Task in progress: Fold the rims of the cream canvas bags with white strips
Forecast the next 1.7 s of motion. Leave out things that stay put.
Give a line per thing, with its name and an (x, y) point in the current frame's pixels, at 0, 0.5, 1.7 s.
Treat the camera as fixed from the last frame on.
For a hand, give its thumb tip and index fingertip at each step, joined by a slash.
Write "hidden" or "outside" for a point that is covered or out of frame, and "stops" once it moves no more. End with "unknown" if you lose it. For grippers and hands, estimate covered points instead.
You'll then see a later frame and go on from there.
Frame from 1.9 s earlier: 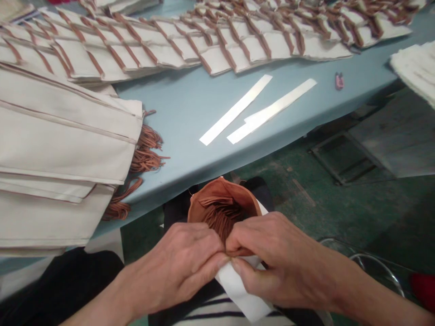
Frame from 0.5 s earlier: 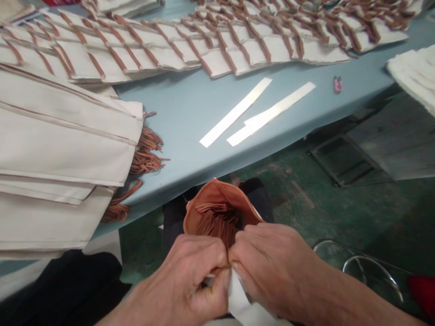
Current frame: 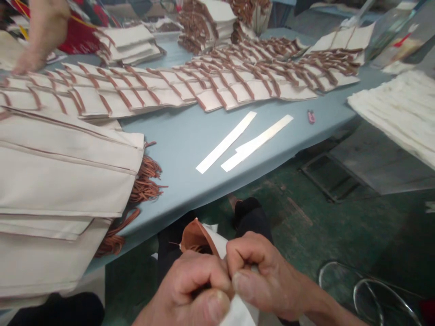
cream canvas bag with brown lining: (214, 258) (234, 292) (227, 292)
white strip: (237, 313) (250, 325) outside
left hand: (234, 308)/(210, 317) (247, 308)/(218, 316) (237, 312)/outside
right hand: (224, 290)/(252, 287) (235, 280)/(246, 271) (230, 268)/(245, 277)

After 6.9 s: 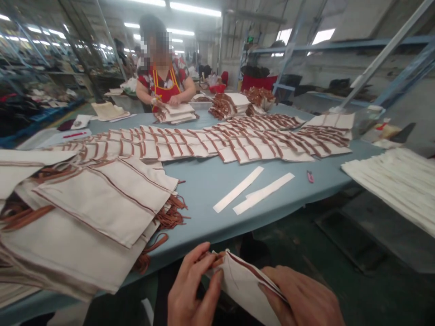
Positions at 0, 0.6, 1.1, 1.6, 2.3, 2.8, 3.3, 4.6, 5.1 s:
cream canvas bag with brown lining: (246, 285) (239, 266) (232, 277) (218, 279) (198, 279) (213, 269) (228, 261) (225, 246) (228, 240)
white strip: (239, 188) (239, 188) (239, 188) (239, 188) (239, 188) (239, 188) (239, 188) (243, 186) (266, 170)
left hand: (213, 272)/(217, 261) (235, 257)/(233, 281) (230, 280)/(233, 300) (225, 270)/(219, 293) (194, 259)/(200, 280) (210, 269)/(211, 281) (215, 247)/(220, 263) (218, 220)/(223, 210) unknown
right hand: (266, 284)/(260, 277) (254, 270)/(255, 271) (240, 268)/(245, 283) (230, 273)/(231, 285) (205, 283)/(209, 299) (225, 275)/(224, 283) (236, 223)/(236, 223) (249, 176)/(249, 181) (281, 145)/(278, 148)

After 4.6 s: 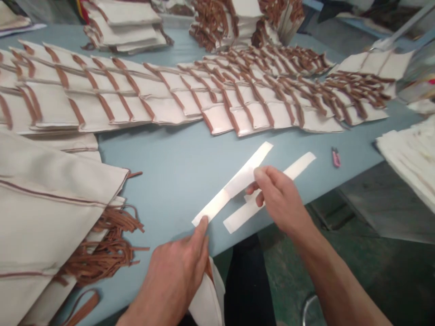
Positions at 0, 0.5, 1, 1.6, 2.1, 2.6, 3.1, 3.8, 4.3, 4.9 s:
cream canvas bag with brown lining: (207, 297) (212, 281) (217, 267) outside hidden hidden hidden hidden outside outside
white strip: (239, 181) (273, 145) (315, 101) hidden outside outside outside outside outside outside
right hand: (254, 170)/(253, 182) (310, 105)/(300, 110) (340, 76)/(346, 70) unknown

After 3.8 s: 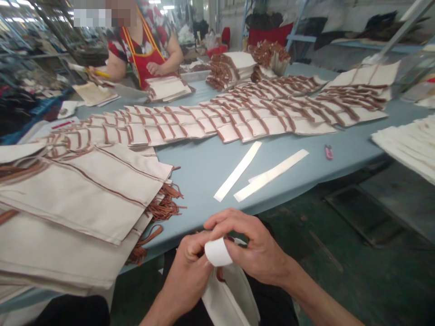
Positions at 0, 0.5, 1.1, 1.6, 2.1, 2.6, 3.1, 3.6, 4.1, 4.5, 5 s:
cream canvas bag with brown lining: (228, 292) (202, 299) (201, 302) (212, 271) (203, 273) (207, 265) (215, 287) (210, 296) (214, 302) (214, 303) (211, 296)
white strip: (218, 251) (218, 260) (226, 300) (228, 257) (214, 264) (215, 258) (217, 297) (213, 313) (219, 320) outside (218, 323)
left hand: (233, 241)/(224, 274) (167, 257)/(177, 270) (188, 280)/(186, 306) (213, 258)/(219, 267) (213, 263)/(215, 268) (210, 247)/(211, 265) (205, 266)/(204, 298) (203, 278)/(193, 316) (203, 295)/(210, 310) (200, 293)/(210, 306) (201, 292)/(208, 307)
right hand: (218, 241)/(210, 243) (223, 231)/(224, 254) (213, 282)/(227, 299) (225, 253)/(232, 273) (222, 255)/(225, 275) (218, 251)/(224, 270) (197, 282)/(214, 266) (212, 266)/(220, 288) (219, 282)/(228, 291) (212, 302)/(236, 296) (232, 282)/(236, 304)

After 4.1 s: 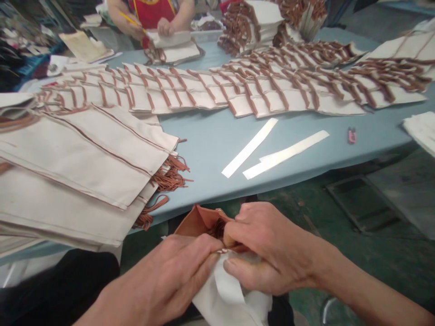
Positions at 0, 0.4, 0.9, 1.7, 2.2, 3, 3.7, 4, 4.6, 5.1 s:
cream canvas bag with brown lining: (224, 267) (224, 267) (221, 261) (223, 261) (228, 247) (270, 283) (237, 268) (243, 275) (233, 262) (226, 260)
white strip: (229, 283) (226, 295) (229, 285) (247, 297) (176, 267) (215, 313) hidden hidden hidden hidden
left hand: (214, 260)/(219, 274) (210, 258)/(219, 270) (212, 257)/(218, 271) (232, 294)/(207, 322) (173, 205)/(166, 226) (258, 242)/(245, 252) (231, 231)/(224, 245) (223, 232)/(219, 256) (215, 235)/(216, 254) (217, 233)/(214, 244)
right hand: (229, 250)/(238, 258) (223, 267)/(247, 263) (243, 251)/(246, 270) (240, 267)/(249, 268) (251, 228)/(270, 243) (271, 241)/(294, 241) (258, 244)/(279, 256) (244, 235)/(258, 250) (237, 229)/(246, 246) (236, 224)/(246, 240)

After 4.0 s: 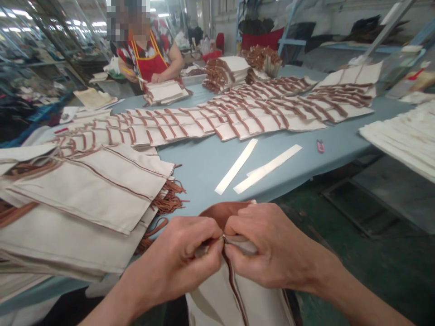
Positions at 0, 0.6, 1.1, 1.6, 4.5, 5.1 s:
cream canvas bag with brown lining: (231, 272) (225, 266) (220, 266) (215, 263) (182, 245) (194, 245)
pink thread snips: (320, 146) (320, 146) (320, 146) (320, 146) (214, 236) (218, 230)
left hand: (213, 238)/(211, 258) (209, 244)/(211, 261) (211, 243)/(209, 253) (211, 241)/(210, 254) (198, 224)/(202, 234) (205, 225)/(204, 240)
right hand: (231, 240)/(242, 250) (226, 236)/(235, 251) (227, 233)/(236, 246) (221, 232)/(228, 242) (215, 243)/(220, 256) (216, 227)/(219, 241)

